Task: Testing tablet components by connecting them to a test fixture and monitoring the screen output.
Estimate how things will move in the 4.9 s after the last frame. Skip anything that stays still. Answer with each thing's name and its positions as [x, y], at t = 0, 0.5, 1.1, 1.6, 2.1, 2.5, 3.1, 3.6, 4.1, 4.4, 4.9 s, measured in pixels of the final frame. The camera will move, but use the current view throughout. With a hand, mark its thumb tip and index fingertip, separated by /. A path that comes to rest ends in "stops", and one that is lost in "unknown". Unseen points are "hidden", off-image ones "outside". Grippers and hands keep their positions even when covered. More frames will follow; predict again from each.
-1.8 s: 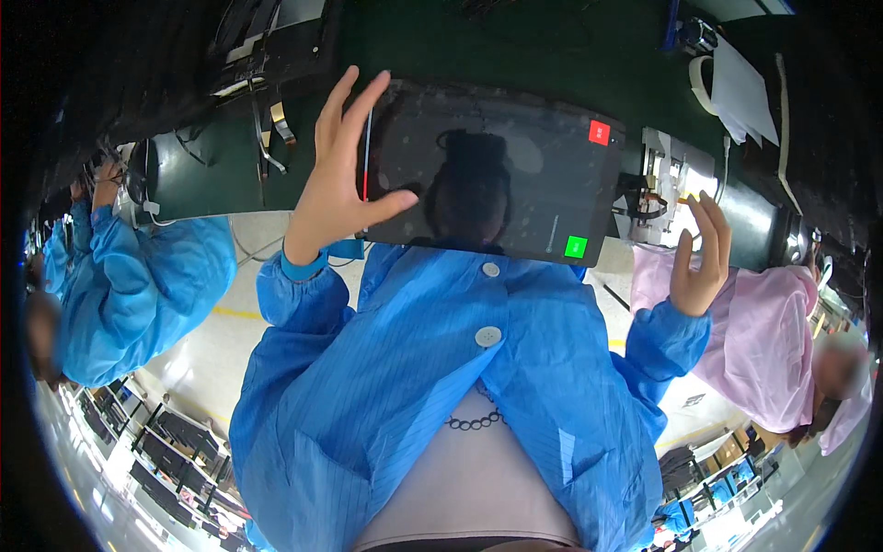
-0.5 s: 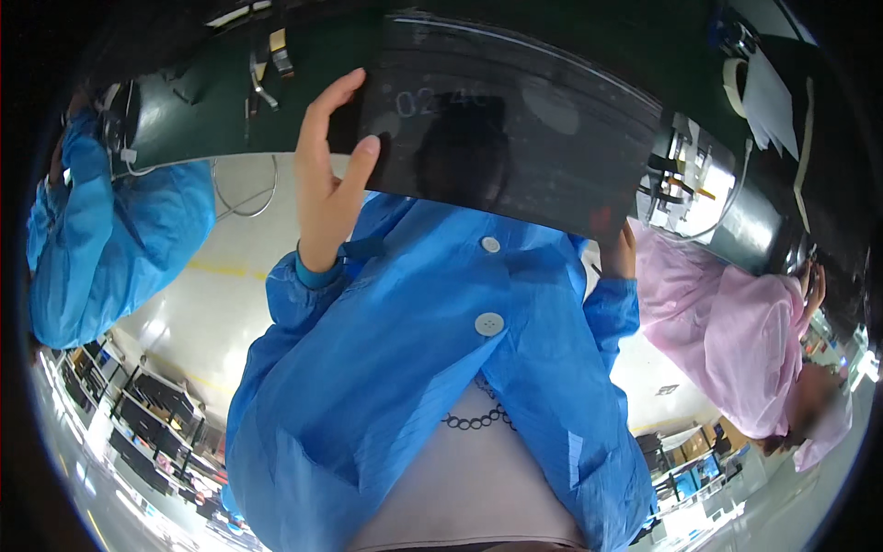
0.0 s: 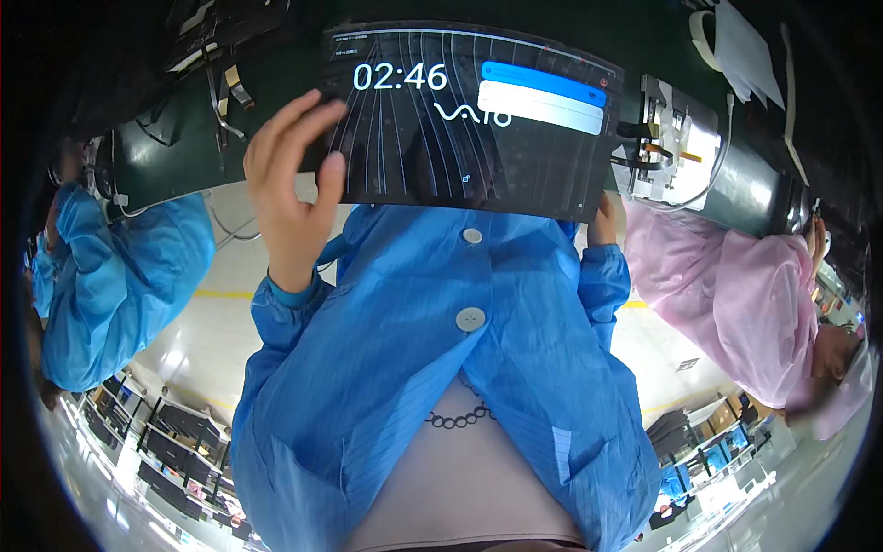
left hand: [333, 151]/[331, 108] [305, 98]/[299, 51] [308, 136]/[305, 83] [303, 139]/[296, 133] [266, 79]/[279, 57] [257, 80]/[267, 58] [275, 75]/[289, 54] [273, 135]/[268, 128] [644, 171]/[670, 142] [638, 146]/[645, 138] [634, 144]/[645, 139]
right hand: [586, 192]/[582, 186] [635, 203]/[632, 185] [726, 191]/[728, 190] [723, 158]/[736, 145] [727, 177]/[727, 166] [726, 177]/[724, 167] [729, 180]/[727, 169] [728, 188]/[732, 180] [654, 170]/[657, 154] [645, 171]/[653, 149] [645, 170]/[652, 147]

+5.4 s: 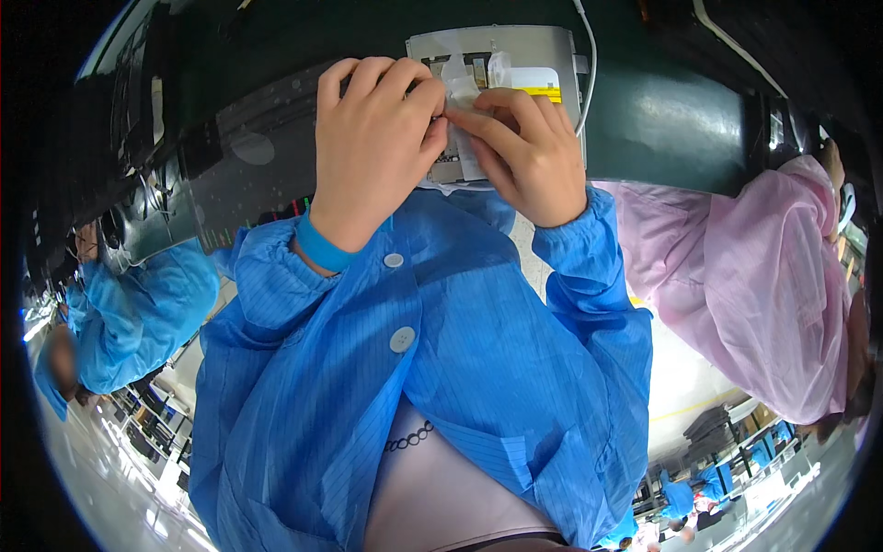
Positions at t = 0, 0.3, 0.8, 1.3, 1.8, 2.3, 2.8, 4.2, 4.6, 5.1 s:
left hand: [435, 119]/[432, 110] [433, 118]/[428, 111] [439, 116]/[428, 110] [437, 116]/[429, 111] [427, 122]/[424, 114] [431, 110]/[425, 110] [443, 118]/[434, 105] [459, 111]/[438, 105] [463, 113]/[442, 106] [454, 115]/[442, 101]
right hand: [481, 146]/[463, 116] [484, 144]/[463, 117] [485, 141]/[464, 116] [490, 144]/[460, 118] [488, 143]/[456, 116] [490, 145]/[457, 118] [488, 130]/[470, 102] [478, 109]/[467, 98] [485, 116]/[486, 104] [481, 115]/[475, 102]

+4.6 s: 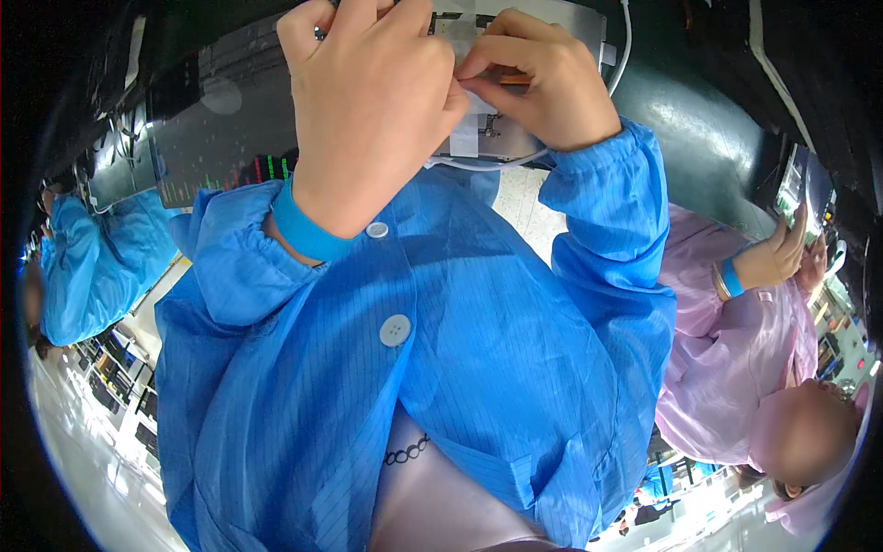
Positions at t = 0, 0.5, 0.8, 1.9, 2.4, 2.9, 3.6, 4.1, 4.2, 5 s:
black tablet screen panel with flex cables: [254, 105] [254, 105] [254, 105] [254, 105] [254, 105] [254, 105] [254, 105] [236, 120] [241, 117] [229, 96]
left hand: [451, 78]/[428, 67] [441, 78]/[429, 61] [443, 82]/[433, 66] [389, 78]/[378, 70] [377, 73]/[363, 47] [383, 73]/[365, 52] [365, 102]/[362, 41] [188, 178]/[148, 138] [196, 179]/[154, 137] [183, 174]/[155, 135]
right hand: [477, 85]/[480, 72] [472, 83]/[468, 68] [467, 86]/[466, 71] [448, 80]/[441, 67] [451, 63]/[426, 51] [426, 50]/[404, 42] [492, 64]/[474, 48] [356, 193]/[364, 129] [350, 183]/[364, 123] [336, 132]/[357, 80]

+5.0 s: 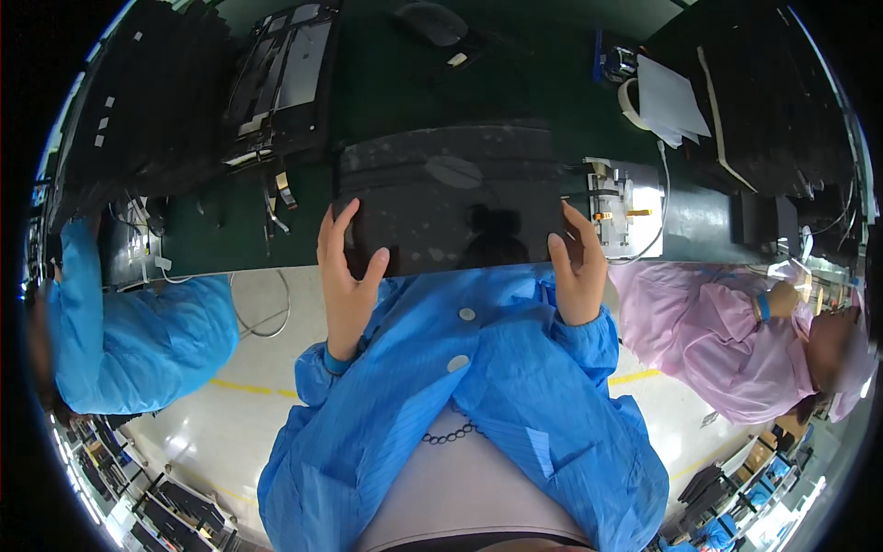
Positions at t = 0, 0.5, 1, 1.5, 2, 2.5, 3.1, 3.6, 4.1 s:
black tablet screen panel with flex cables: [450, 197] [443, 222] [353, 94] [323, 92] [330, 82] [343, 77] [446, 12] [291, 46] [242, 91]
tablet screen panel with silver back: [283, 72] [283, 72] [283, 72] [283, 72] [265, 82] [270, 89] [262, 155] [261, 258] [275, 274]
left hand: [384, 254]/[356, 206] [365, 262]/[327, 207] [319, 182]/[352, 125] [242, 134]/[279, 99] [240, 132]/[223, 119] [228, 136]/[238, 121] [208, 229]/[219, 184] [222, 335]/[226, 289] [247, 354]/[243, 318]
right hand: [551, 239]/[563, 208] [584, 277]/[582, 213] [501, 205]/[517, 151] [521, 107]/[500, 92] [406, 42]/[397, 54] [419, 45]/[406, 56] [531, 10]/[511, 11] outside/[354, 6] [292, 36]/[297, 43]

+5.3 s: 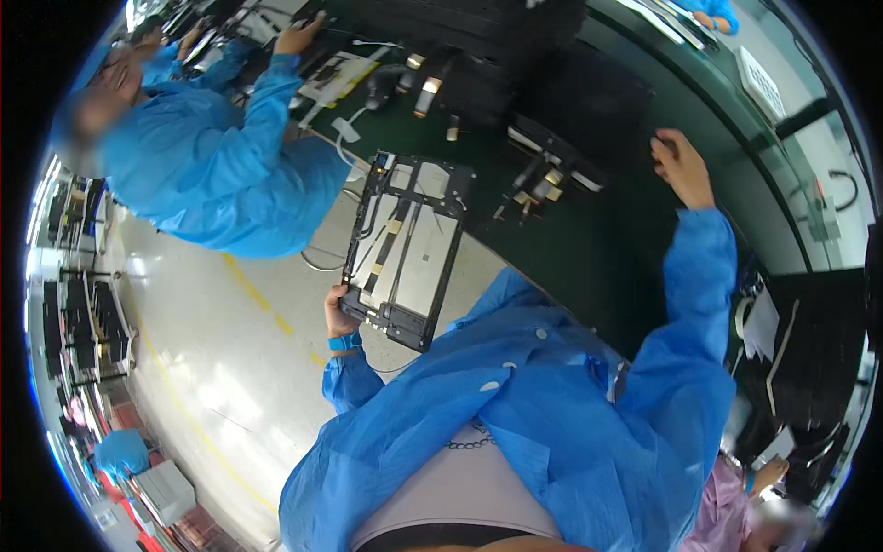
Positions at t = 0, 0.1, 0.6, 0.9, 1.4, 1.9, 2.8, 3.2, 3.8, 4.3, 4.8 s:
tablet screen panel with silver back: [407, 248] [413, 243] [515, 238] [607, 247] [654, 271] [624, 311] [619, 296] [620, 295] [619, 299] [625, 296] [631, 306]
left hand: [343, 288]/[354, 271] [343, 283]/[350, 277] [423, 272]/[449, 221] [526, 284]/[543, 242] [583, 322]/[606, 273] [601, 379]/[616, 364] [562, 272]/[574, 258] [591, 312]/[603, 283] [586, 281]/[603, 254] [560, 242]/[568, 219] [570, 230]/[573, 209]
right hand: [654, 145]/[659, 137] [654, 192]/[647, 172] [593, 299]/[586, 248] [683, 265]/[683, 229] [708, 256]/[707, 229] [655, 262]/[647, 245] [610, 313]/[617, 286] [618, 314]/[626, 283] [625, 329]/[632, 303] [644, 336]/[652, 314] [673, 355]/[664, 347]

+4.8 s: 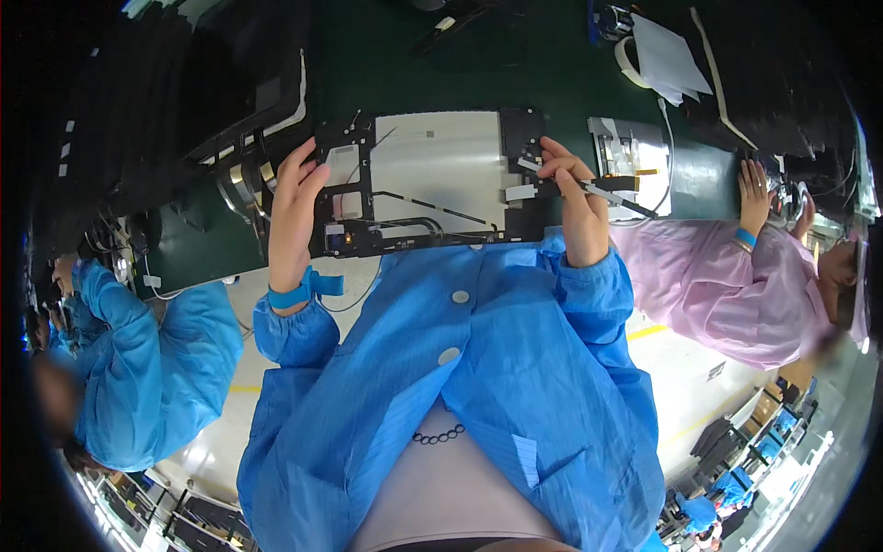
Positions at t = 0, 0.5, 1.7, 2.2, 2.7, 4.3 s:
tablet screen panel with silver back: [435, 179] [425, 187] [411, 347] [433, 230] [444, 177] [492, 165]
left hand: [322, 167]/[316, 141] [292, 172]/[302, 145] [278, 443]/[265, 435] [327, 323]/[318, 330] [355, 250]/[361, 230] [605, 158]/[596, 157]
right hand: [562, 172]/[542, 171] [560, 192]/[537, 168] [657, 325]/[605, 275] [644, 233]/[606, 190] [567, 170]/[562, 143] [623, 202]/[638, 165]

